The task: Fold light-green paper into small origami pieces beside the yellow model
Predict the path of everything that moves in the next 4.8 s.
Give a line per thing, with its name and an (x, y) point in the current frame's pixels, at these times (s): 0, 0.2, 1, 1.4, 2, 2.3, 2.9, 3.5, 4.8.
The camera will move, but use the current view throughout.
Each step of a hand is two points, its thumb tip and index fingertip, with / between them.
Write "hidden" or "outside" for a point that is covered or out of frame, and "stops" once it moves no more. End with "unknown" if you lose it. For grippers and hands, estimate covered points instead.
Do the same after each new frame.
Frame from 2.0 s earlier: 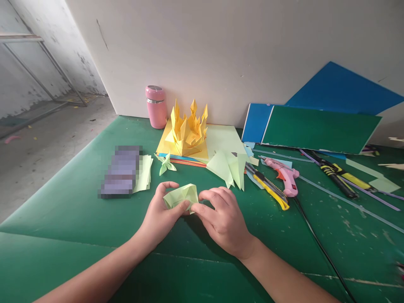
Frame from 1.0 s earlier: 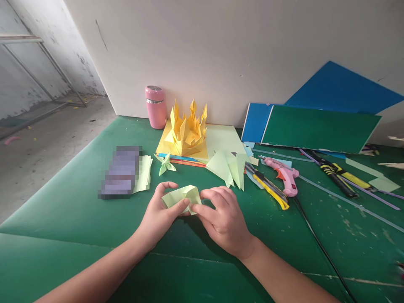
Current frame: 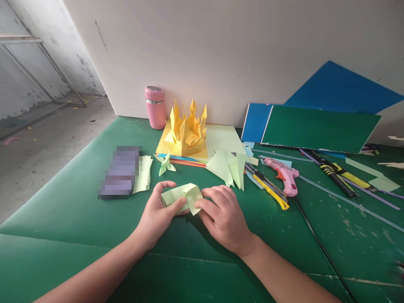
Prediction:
light-green folded origami paper: (183, 199) (183, 196) (183, 198) (183, 198) (183, 198) (182, 198) (184, 201) (184, 201) (193, 207)
left hand: (191, 195)/(175, 186) (189, 193)/(175, 185) (188, 191)/(180, 184) (188, 193)/(179, 185) (191, 194)/(180, 184) (193, 196)/(180, 185) (189, 194)/(179, 186) (189, 195)/(180, 187) (192, 207)/(188, 193)

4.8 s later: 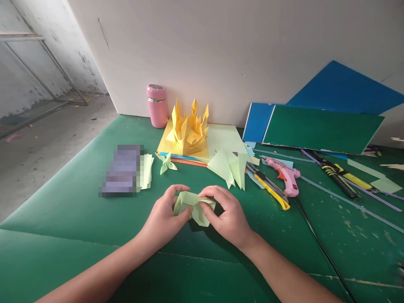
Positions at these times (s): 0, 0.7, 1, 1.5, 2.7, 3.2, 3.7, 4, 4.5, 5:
light-green folded origami paper: (194, 206) (193, 207) (193, 207) (193, 207) (194, 208) (187, 200) (190, 203) (192, 206) (193, 221) (188, 207)
left hand: (193, 206)/(189, 192) (193, 204)/(189, 195) (193, 204)/(189, 195) (193, 204)/(186, 195) (193, 205)/(192, 195) (191, 194)/(186, 190) (195, 200)/(192, 193) (201, 207)/(196, 196) (199, 198)/(191, 206) (186, 186)/(179, 198)
right hand: (204, 202)/(198, 201) (204, 201)/(199, 206) (204, 202)/(199, 206) (203, 203)/(201, 207) (205, 203)/(203, 200) (210, 186)/(197, 187) (203, 191)/(198, 201) (204, 190)/(203, 201) (197, 201)/(198, 212) (199, 197)/(204, 207)

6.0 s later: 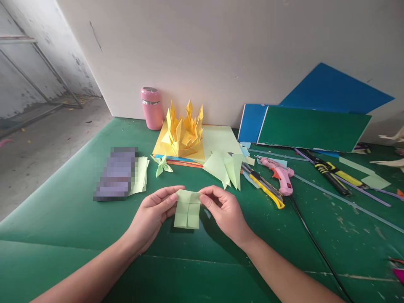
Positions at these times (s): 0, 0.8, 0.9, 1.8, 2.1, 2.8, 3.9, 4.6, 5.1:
light-green folded origami paper: (187, 210) (193, 225) (194, 225) (189, 208) (188, 206) (188, 206) (190, 211) stops
left hand: (184, 193)/(185, 190) (194, 206)/(189, 215) (194, 205)/(189, 214) (183, 199)/(190, 196) (186, 199)/(185, 189) (187, 199)/(187, 193) (186, 205)/(192, 194) (188, 207)/(196, 197) (188, 207)/(196, 197)
right hand: (200, 195)/(197, 199) (196, 202)/(195, 207) (196, 200)/(194, 206) (194, 217)/(191, 206) (194, 210)/(188, 201) (195, 209)/(188, 206) (195, 202)/(196, 203) (196, 200)/(198, 205) (196, 203)/(198, 207)

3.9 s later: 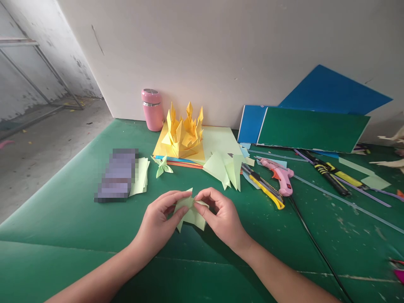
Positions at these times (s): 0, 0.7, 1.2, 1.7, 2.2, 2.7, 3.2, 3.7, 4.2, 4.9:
light-green folded origami paper: (191, 211) (192, 213) (192, 214) (192, 214) (192, 214) (192, 212) (182, 200) (182, 200) (181, 200) (185, 201)
left hand: (187, 205)/(192, 195) (188, 207)/(196, 198) (188, 207)/(196, 198) (189, 207)/(196, 198) (189, 208)/(197, 198) (190, 208)/(190, 190) (186, 193)/(182, 193) (186, 192)/(182, 195) (188, 194)/(185, 198) (198, 204)/(191, 198)
right hand: (195, 202)/(196, 204) (196, 201)/(199, 206) (196, 204)/(198, 208) (197, 204)/(198, 207) (195, 211)/(198, 201) (202, 203)/(204, 198) (196, 206)/(190, 201) (196, 202)/(193, 203) (194, 208)/(189, 213) (197, 201)/(196, 205)

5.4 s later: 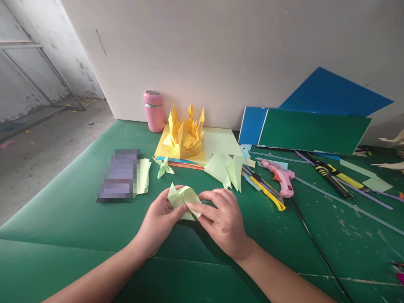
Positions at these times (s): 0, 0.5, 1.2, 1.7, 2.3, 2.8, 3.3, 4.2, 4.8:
light-green folded origami paper: (184, 201) (184, 201) (185, 202) (184, 203) (183, 201) (185, 204) (185, 206) (186, 206) (191, 208)
left hand: (192, 200)/(185, 187) (189, 195)/(184, 186) (191, 197)/(183, 186) (191, 198)/(184, 187) (187, 196)/(183, 187) (192, 204)/(185, 194) (194, 206)/(188, 202) stops
right hand: (200, 205)/(188, 206) (197, 205)/(187, 206) (196, 207)/(190, 209) (196, 208)/(192, 213) (198, 201)/(195, 204) (193, 204)/(199, 214) (191, 208)/(204, 217) (186, 220)/(192, 215) (196, 204)/(202, 211)

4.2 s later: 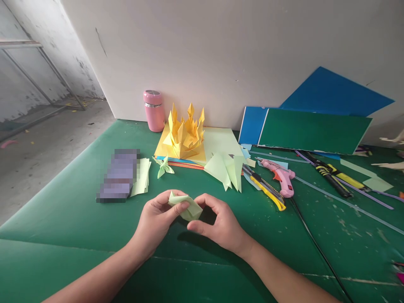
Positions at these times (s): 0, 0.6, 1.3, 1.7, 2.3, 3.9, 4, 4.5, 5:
left hand: (191, 201)/(185, 203) (193, 201)/(186, 203) (178, 202)/(183, 207) (167, 218)/(186, 226) (167, 214)/(181, 225) unknown
right hand: (186, 220)/(192, 215) (196, 204)/(202, 211) (206, 200)/(197, 207) (208, 206)/(195, 214) (204, 201)/(207, 211) (195, 216)/(191, 216) (196, 212)/(193, 215) (197, 205)/(199, 214) (200, 204)/(204, 214)

